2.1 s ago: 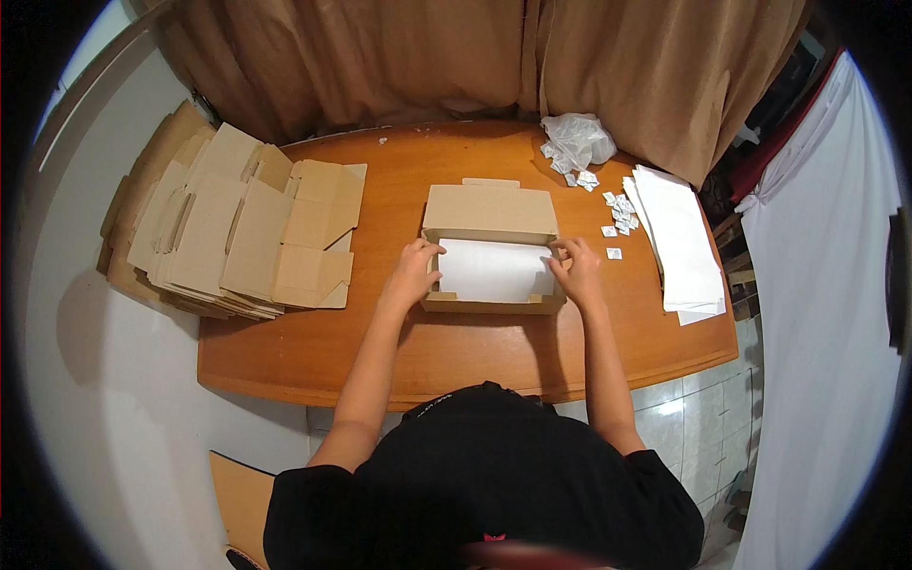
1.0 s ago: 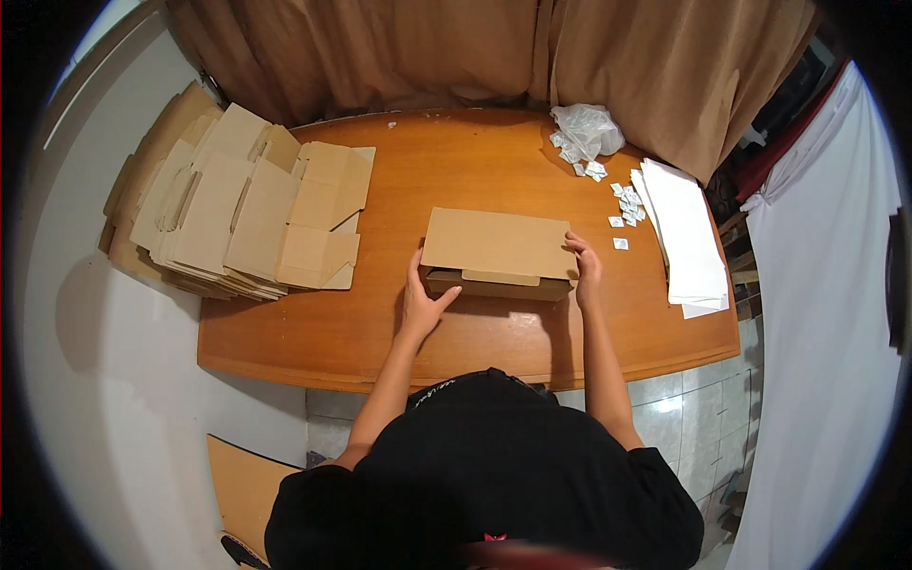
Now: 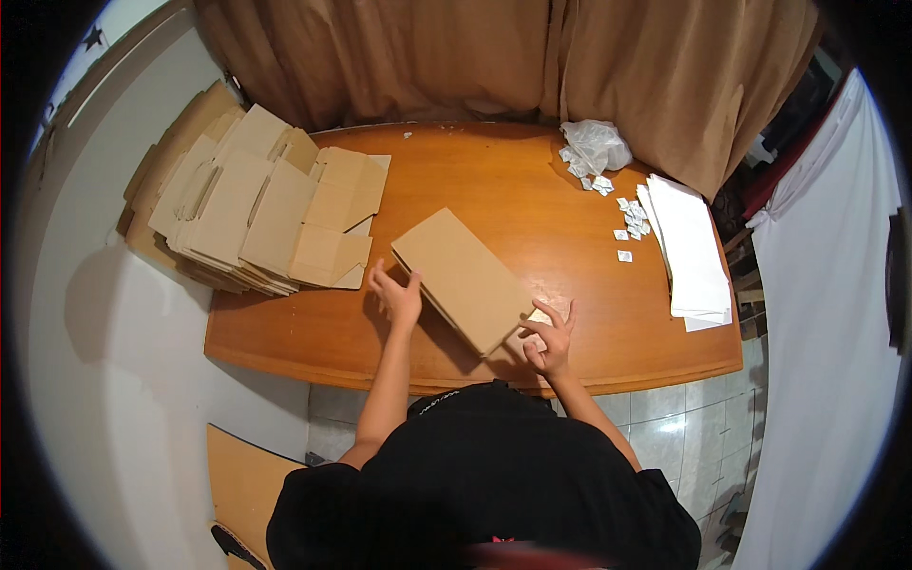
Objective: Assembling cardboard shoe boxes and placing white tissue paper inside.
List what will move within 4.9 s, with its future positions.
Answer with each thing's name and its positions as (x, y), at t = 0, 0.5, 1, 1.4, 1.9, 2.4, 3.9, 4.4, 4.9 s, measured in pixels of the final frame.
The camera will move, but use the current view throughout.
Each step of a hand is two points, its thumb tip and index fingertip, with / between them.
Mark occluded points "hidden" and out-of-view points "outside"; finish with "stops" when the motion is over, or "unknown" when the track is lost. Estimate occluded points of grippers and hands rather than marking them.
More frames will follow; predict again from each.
brown cardboard shoe box: (462, 282) (436, 295) (399, 387) (286, 536) hidden hidden hidden hidden hidden
left hand: (419, 270)/(384, 259) (406, 316)/(391, 315) (414, 443)/(401, 430) outside unknown
right hand: (521, 338)/(526, 316) (477, 331)/(486, 295) (471, 433)/(449, 385) (378, 535)/(326, 529) unknown

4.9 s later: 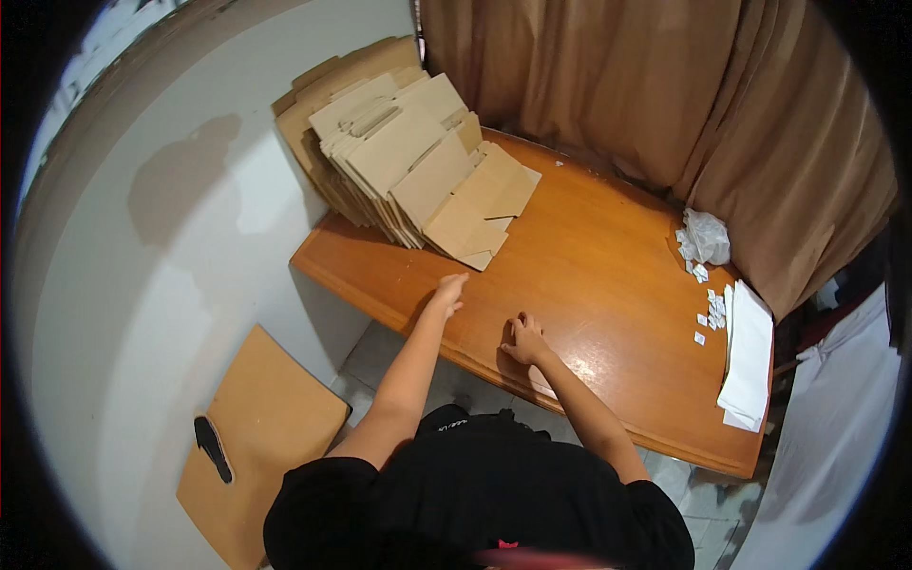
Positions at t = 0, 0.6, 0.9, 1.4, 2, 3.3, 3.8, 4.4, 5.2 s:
folding cardboard shoe box with printed lid: (465, 197) (477, 190) (497, 191) (617, 162) (581, 219) (553, 256) (558, 265) (548, 272) (542, 278)
left hand: (472, 274)/(461, 275) (467, 236)/(465, 246) (505, 245)/(509, 250) (513, 264)/(525, 288) (467, 187)/(471, 172) (489, 247)/(474, 222) (485, 256)/(488, 236) (505, 293)/(492, 250) (502, 325)/(511, 262)
right hand: (504, 347)/(512, 320) (485, 328)/(502, 298) (536, 280)/(535, 278) (650, 275)/(637, 259) (661, 263)/(658, 265) (611, 337)/(628, 314) (624, 332)/(630, 321) (609, 324)/(627, 305) (642, 330)/(622, 331)

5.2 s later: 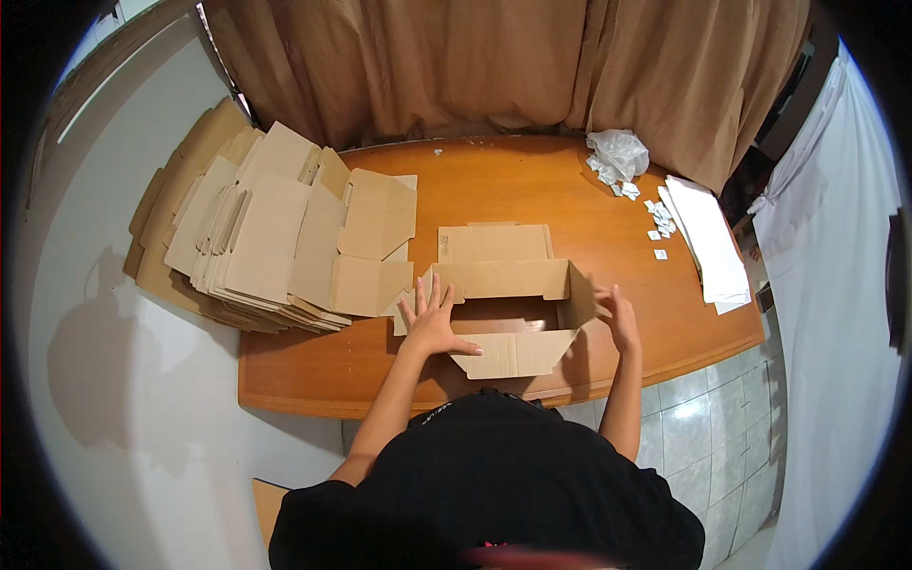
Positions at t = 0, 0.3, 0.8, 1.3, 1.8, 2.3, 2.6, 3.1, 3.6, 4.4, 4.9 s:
folding cardboard shoe box with printed lid: (502, 309) (499, 308) (495, 304) (497, 298) (497, 297) (500, 289) (501, 289) (544, 280) (578, 261) (591, 250) (590, 268)
left hand: (477, 359)/(447, 288) (477, 356)/(460, 290) (414, 300)/(390, 286) (493, 330)/(483, 307) (500, 337)/(482, 308) (481, 330)/(474, 306) (470, 302)/(440, 272) (513, 293)/(479, 258) (561, 277)/(521, 243) (638, 320)/(646, 292) (597, 253)/(601, 222)
right hand: (612, 286)/(591, 294) (540, 295)/(557, 261) (533, 299)/(562, 252) (525, 298)/(555, 252) unknown

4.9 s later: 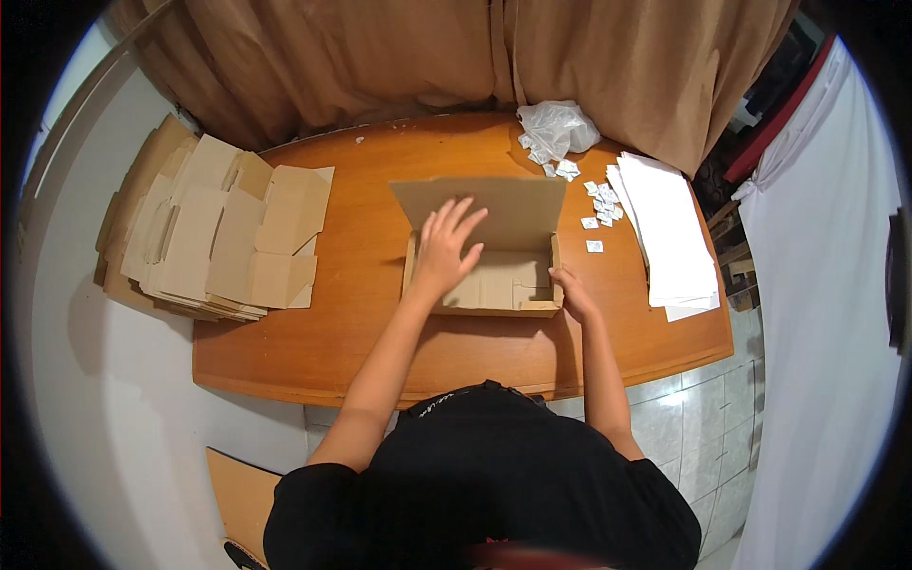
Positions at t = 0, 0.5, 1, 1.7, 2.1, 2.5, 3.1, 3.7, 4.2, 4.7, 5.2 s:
white tissue paper sheet: (668, 231) (668, 231) (668, 231) (669, 229) (667, 229) (657, 242) (505, 268) (490, 258) (491, 250) (498, 251) (498, 246)
left hand: (480, 249)/(483, 214) (516, 273)/(508, 234) (600, 309)/(607, 284) (595, 304)/(598, 290) (597, 303)/(598, 291) (598, 248)/(601, 253) (470, 264)/(463, 252) (510, 313)/(503, 301) (521, 304)/(500, 285) (492, 343)/(480, 322) (496, 322)/(502, 301)
right hand: (551, 270)/(545, 264) (594, 273)/(595, 269) (647, 278)/(657, 276) (645, 268)/(658, 276) (655, 274)/(658, 277) (624, 266)/(630, 263) (508, 287)/(513, 274) (515, 246)/(517, 220) (523, 244)/(535, 217) (563, 227)/(572, 212) (587, 259)/(587, 251)

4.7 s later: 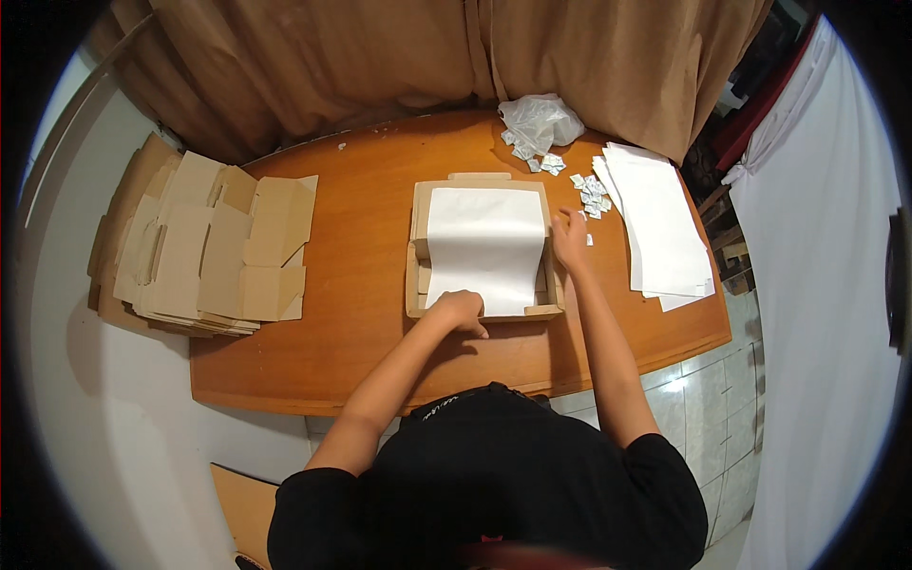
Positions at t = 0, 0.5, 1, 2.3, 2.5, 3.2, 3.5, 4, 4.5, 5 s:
folding cardboard shoe box with printed lid: (483, 261) (483, 261) (483, 258) (479, 264) (479, 264) (481, 264) (476, 257) (477, 258) (472, 279) (470, 273)
white tissue paper sheet: (484, 251) (484, 246) (484, 246) (480, 257) (479, 269) (478, 278) (478, 278) (478, 278) hidden hidden
small white silica gel packet: (587, 239) (579, 249) (467, 300) (467, 300) (467, 300) hidden hidden hidden hidden hidden
left hand: (485, 343)/(472, 322) (487, 322)/(492, 300) (425, 287)/(407, 259) (444, 234)/(423, 202) (431, 241)/(435, 233) (420, 262)/(414, 236) (421, 277)/(409, 251) (422, 277)/(410, 252) (422, 306)/(391, 274) (445, 299)/(415, 271)
right hand: (550, 222)/(558, 206) (576, 253)/(576, 245) (548, 222)/(552, 207) (524, 242)/(533, 211) (531, 268)/(524, 259) (537, 254)/(557, 240) (545, 232)/(557, 225) (551, 220)/(545, 216) (565, 273)/(555, 254) (511, 297)/(525, 273)

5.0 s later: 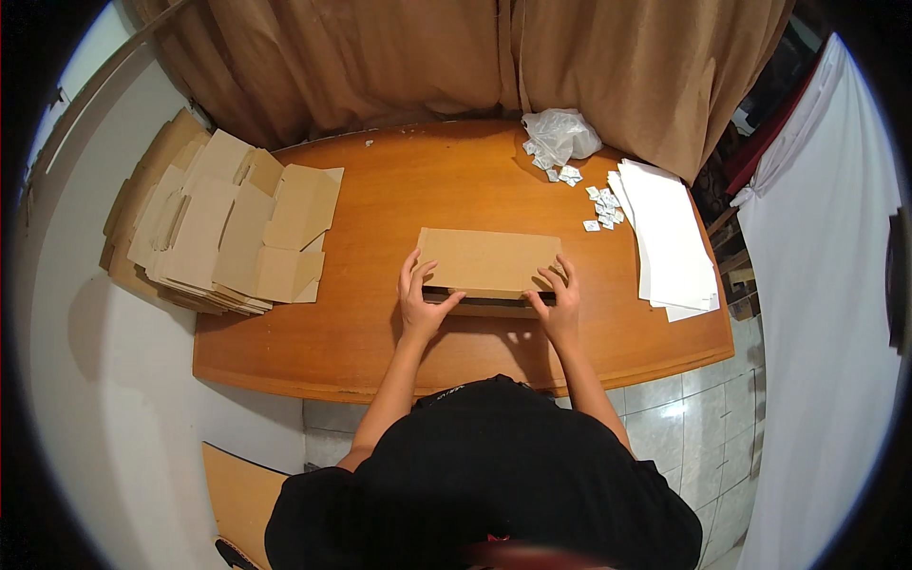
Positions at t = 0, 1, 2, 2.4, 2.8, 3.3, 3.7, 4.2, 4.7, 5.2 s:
folding cardboard shoe box with printed lid: (489, 268) (466, 282) (262, 551) hidden hidden hidden hidden hidden hidden hidden
left hand: (463, 292)/(437, 261) (382, 302)/(383, 301) outside unknown
right hand: (526, 294)/(542, 272) (520, 300)/(531, 282) (338, 566)/(304, 558) unknown

